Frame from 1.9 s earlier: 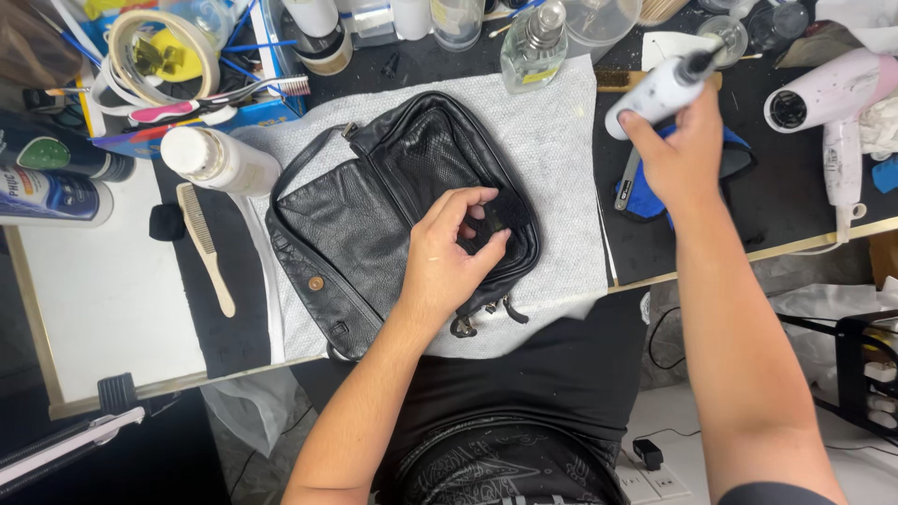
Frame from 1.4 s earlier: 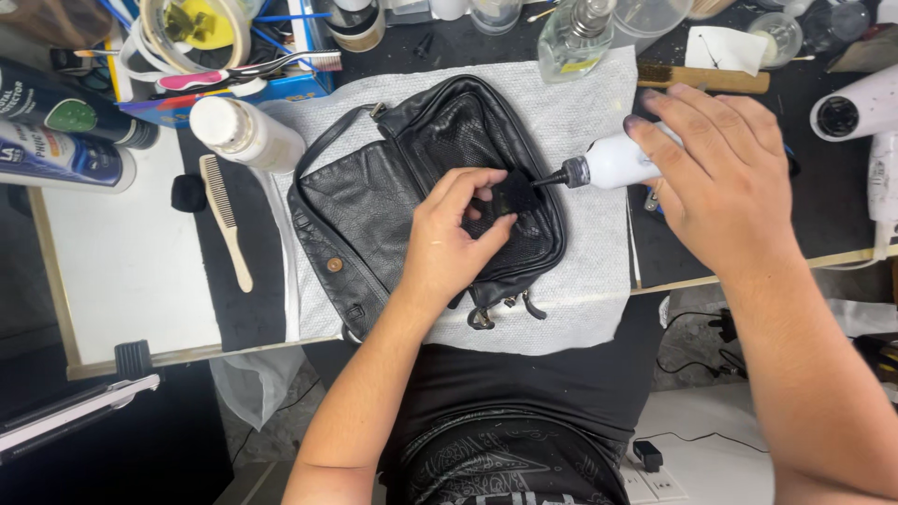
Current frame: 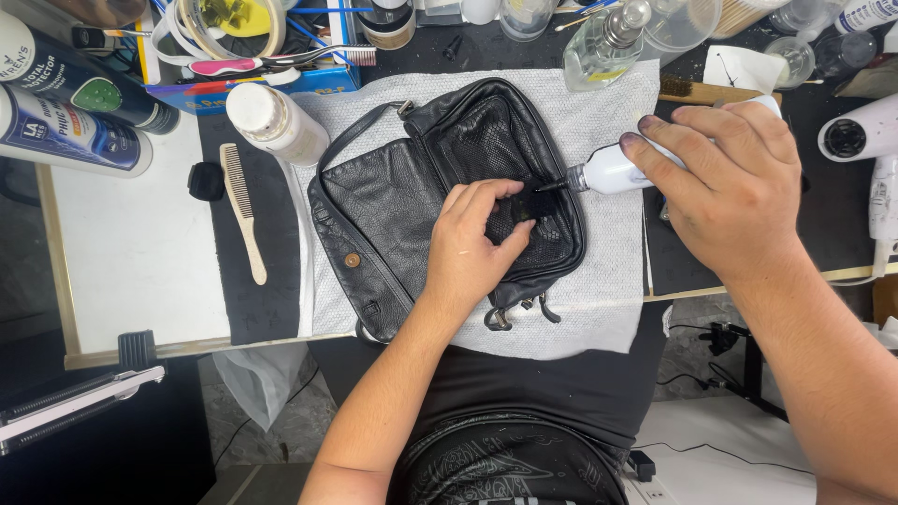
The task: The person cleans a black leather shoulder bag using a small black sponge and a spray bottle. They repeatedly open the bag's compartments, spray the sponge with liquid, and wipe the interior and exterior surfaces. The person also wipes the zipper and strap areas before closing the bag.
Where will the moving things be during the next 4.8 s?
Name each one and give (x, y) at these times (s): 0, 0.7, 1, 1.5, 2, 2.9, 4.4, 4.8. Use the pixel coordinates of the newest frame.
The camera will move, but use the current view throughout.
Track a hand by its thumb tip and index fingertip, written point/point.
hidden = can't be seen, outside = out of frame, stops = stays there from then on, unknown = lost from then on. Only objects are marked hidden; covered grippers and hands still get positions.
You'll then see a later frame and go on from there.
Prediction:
black leather shoulder bag: (443, 205) (443, 205) (443, 205) (443, 205) (443, 205) (443, 205) (460, 203) (475, 191)
small black sponge: (532, 203) (530, 204) (524, 194) (528, 196) (529, 195) (579, 236) (637, 202) (666, 206)
white bottle with black nozzle: (648, 160) (644, 156) (646, 159) (685, 127) (732, 93) stops
left hand: (530, 224)/(517, 187) (530, 224)/(517, 189) (521, 215)/(508, 181) (525, 220)/(512, 184) (527, 220)/(516, 185) (576, 261)/(560, 193) (531, 290)/(567, 254) (567, 274)/(559, 159)
right hand: (651, 144)/(629, 143) (649, 138)/(630, 139) (647, 144)/(629, 143) (639, 158)/(696, 103) (700, 121)/(758, 69) (595, 258)/(593, 237) (656, 216)/(651, 198) (681, 217)/(691, 203)

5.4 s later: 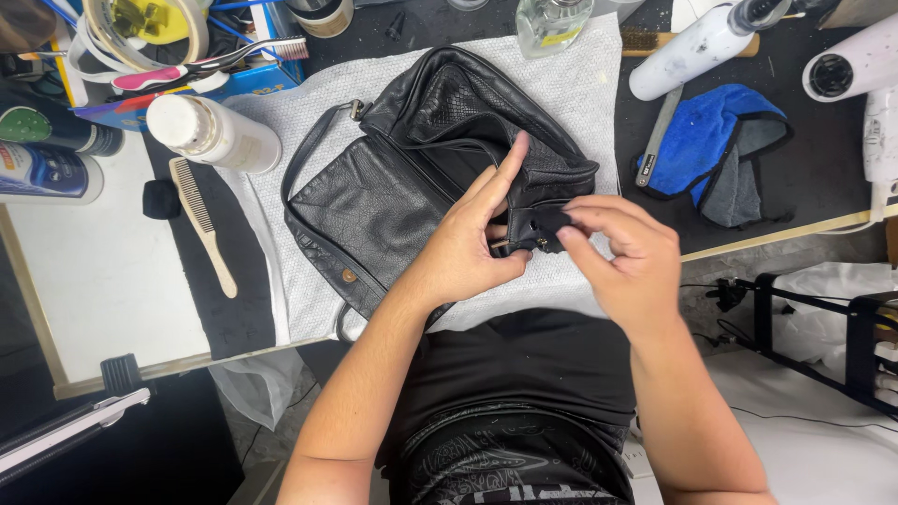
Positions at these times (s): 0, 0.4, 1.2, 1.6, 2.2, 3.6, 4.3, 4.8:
black leather shoulder bag: (438, 180) (436, 179) (420, 184) (412, 189) (402, 197) (406, 196) (398, 198) (404, 202)
small black sponge: (553, 224) (581, 220) (572, 196) (557, 176) (527, 117) (477, 80) (525, 194) (512, 154)
left hand: (523, 257)/(525, 130) (516, 257)/(489, 135) (464, 262)/(428, 185) (449, 267)/(425, 205) (420, 256)/(414, 229) (413, 260)/(414, 230) (454, 215)/(442, 178) (465, 202)/(468, 151)
right hand: (566, 234)/(571, 217) (594, 230)/(599, 217) (592, 203)/(595, 190) (581, 178)/(582, 162) (538, 122)/(537, 103) (486, 86)/(491, 69) (535, 199)/(535, 183) (508, 161)/(504, 145)

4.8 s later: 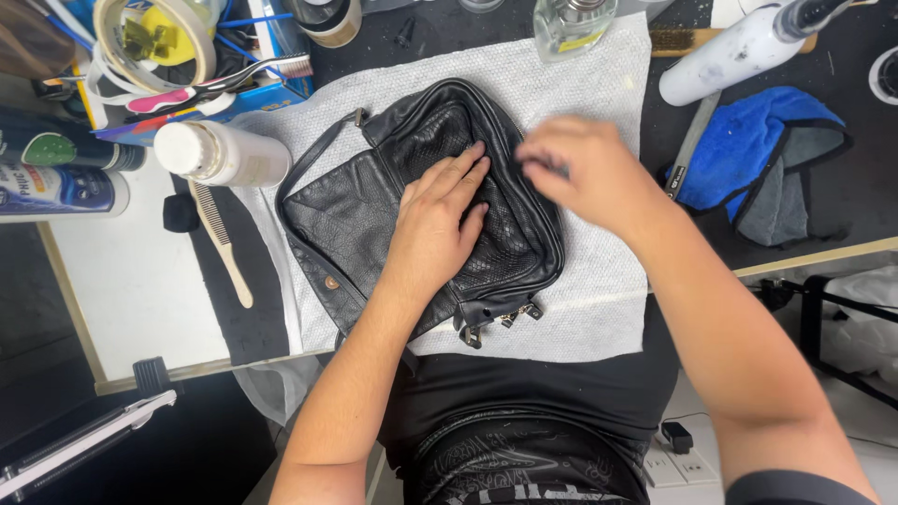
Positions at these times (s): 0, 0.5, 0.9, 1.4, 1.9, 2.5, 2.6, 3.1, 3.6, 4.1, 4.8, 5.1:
black leather shoulder bag: (421, 210) (418, 206) (418, 204) (418, 200) (419, 199) (423, 202) (422, 200) (428, 191) (423, 199) (427, 201) stops
small black sponge: (533, 161) (534, 150) (541, 154) (567, 225) (568, 265) (558, 271) (561, 268) (528, 267) (550, 262) (527, 273) (539, 264) (517, 281)
left hand: (483, 211)/(486, 159) (482, 210)/(485, 158) (483, 210)/(486, 158) (482, 209)/(487, 158) (528, 279)/(516, 252) (526, 245)/(520, 237) (525, 240)/(520, 235) (539, 222)/(530, 215) (492, 282)/(470, 298) (507, 270)/(491, 287) (505, 251)/(498, 271) (497, 242)/(495, 266)
right hand: (528, 169)/(524, 152) (534, 152)/(533, 140) (544, 152)/(538, 140) (583, 228)/(575, 214) (583, 272)/(573, 262) (567, 279)/(562, 270) (572, 273)/(570, 267) (537, 278)/(532, 269) (563, 276)/(557, 267) (535, 281)/(537, 276) (551, 268)/(548, 266) (549, 287)/(536, 282)

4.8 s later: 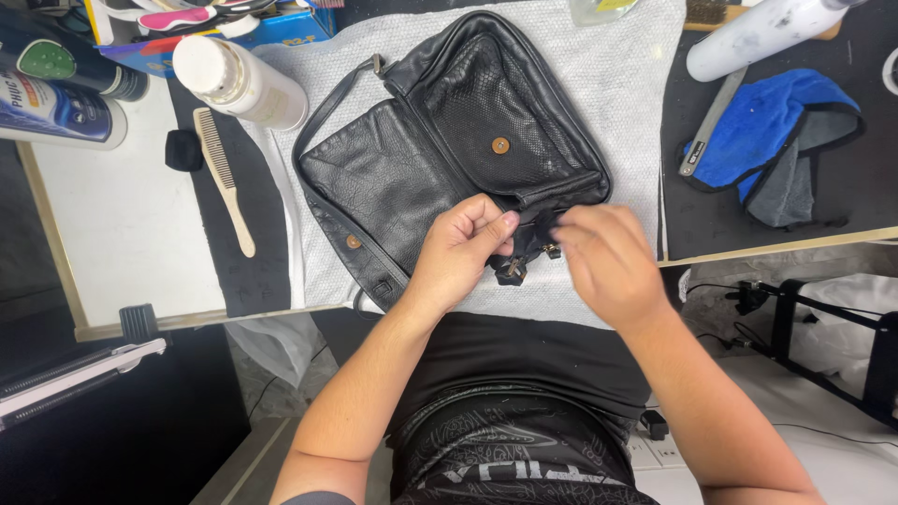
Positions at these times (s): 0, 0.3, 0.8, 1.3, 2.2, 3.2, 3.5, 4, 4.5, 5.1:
black leather shoulder bag: (449, 157) (445, 159) (443, 160) (444, 159) (444, 153) (443, 138) (439, 147) (432, 145) stops
small black sponge: (550, 229) (526, 245) (543, 235) (556, 216) (507, 250) (562, 211) (564, 217) (576, 178) (489, 235) (503, 227)
left hand: (514, 217)/(505, 237) (506, 208)/(501, 233) (504, 207)/(505, 231) (507, 208)/(510, 228) (507, 198)/(502, 224) (517, 198)/(490, 180) (570, 184)/(553, 170) (532, 151)/(527, 159) (542, 156)/(530, 158) (543, 157)/(533, 157)
right hand: (561, 234)/(560, 230) (557, 253)/(546, 245) (563, 238)/(551, 235) (564, 227)/(558, 219) (530, 256)/(520, 250) (574, 217)/(576, 212) (567, 228)/(579, 213) (574, 193)/(583, 184) (508, 256)/(496, 235) (522, 246)/(513, 230)

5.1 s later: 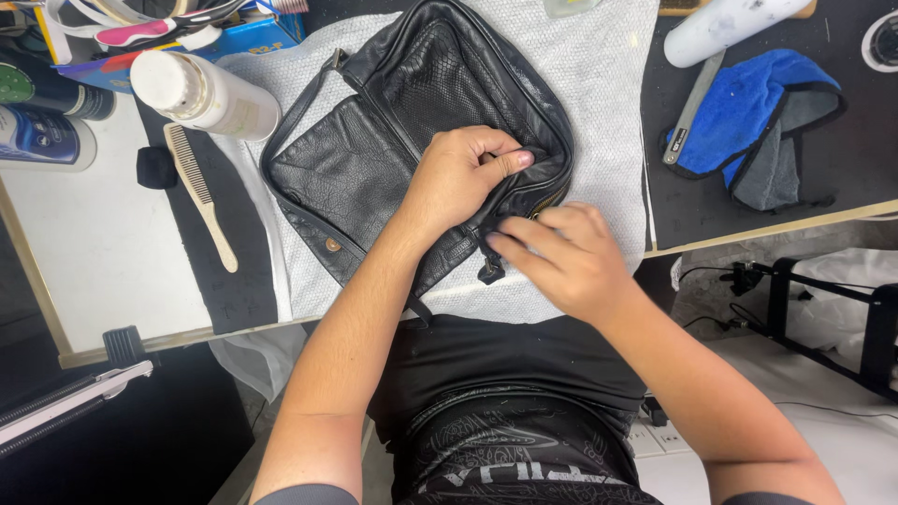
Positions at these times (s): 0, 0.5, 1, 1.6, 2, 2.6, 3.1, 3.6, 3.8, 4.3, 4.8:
black leather shoulder bag: (415, 151) (420, 159) (413, 163) (413, 174) (416, 174) (415, 177) (418, 176) (417, 177) (415, 173) stops
small black sponge: (491, 233) (550, 214) (559, 151) (513, 72) (535, 108) (554, 192) (527, 93) (564, 208) (567, 220) (489, 260) (447, 294)
left hand: (529, 157)/(519, 157) (525, 182)/(512, 180) (528, 223)/(515, 216) (524, 241)/(510, 231) (514, 260)/(506, 247) (519, 251)/(507, 245) (519, 249)/(504, 243) (514, 232)/(508, 228) (513, 215)/(512, 216) (529, 205)/(516, 208) (534, 206)/(521, 209)
right hand: (512, 251)/(502, 235) (562, 222)/(555, 212) (570, 163)/(576, 148) (523, 80)/(521, 68) (544, 111)/(545, 99) (570, 210)/(558, 201) (537, 105)/(533, 91) (577, 222)/(572, 206) (574, 234)/(577, 223) (510, 272)/(492, 257) (466, 312)/(453, 302)

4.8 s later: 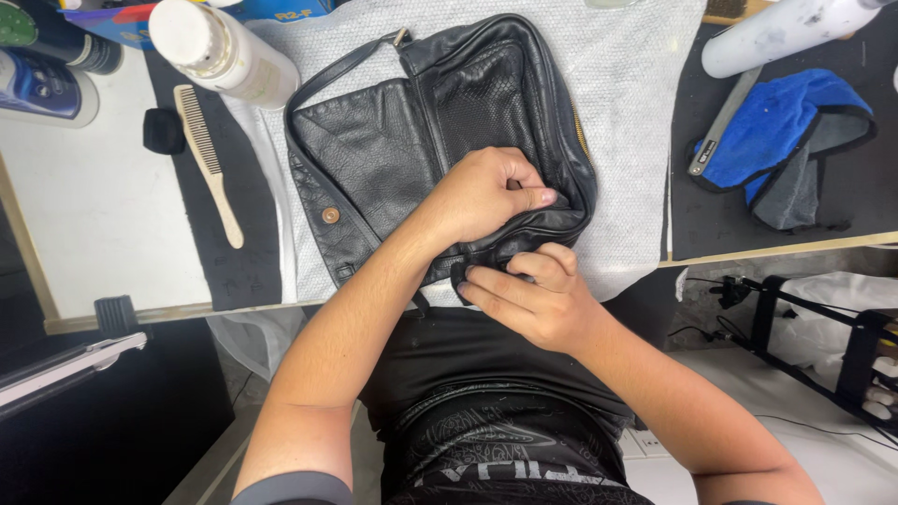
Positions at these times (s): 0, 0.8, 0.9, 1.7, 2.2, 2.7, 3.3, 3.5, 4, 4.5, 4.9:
small black sponge: (462, 279) (474, 251) (514, 240) (532, 242) (588, 216) (472, 250) (514, 257) (535, 258) (506, 255) (476, 268) (557, 259)
left hand: (553, 197)/(538, 200) (548, 198)/(539, 197) (544, 201)/(538, 198) (541, 206)/(540, 197) (489, 254)/(491, 226) (486, 230)/(487, 217) (491, 217)/(490, 207) (491, 216)/(489, 208) (490, 218)/(487, 208) stops
right hand: (480, 299)/(468, 287) (496, 276)/(478, 257) (536, 260)/(519, 239) (545, 255)/(532, 245) (590, 232)/(605, 215) (484, 265)/(486, 247) (530, 273)/(528, 258) (542, 273)/(542, 257) (514, 273)/(515, 255) (490, 291)/(483, 277) (567, 273)/(567, 259)

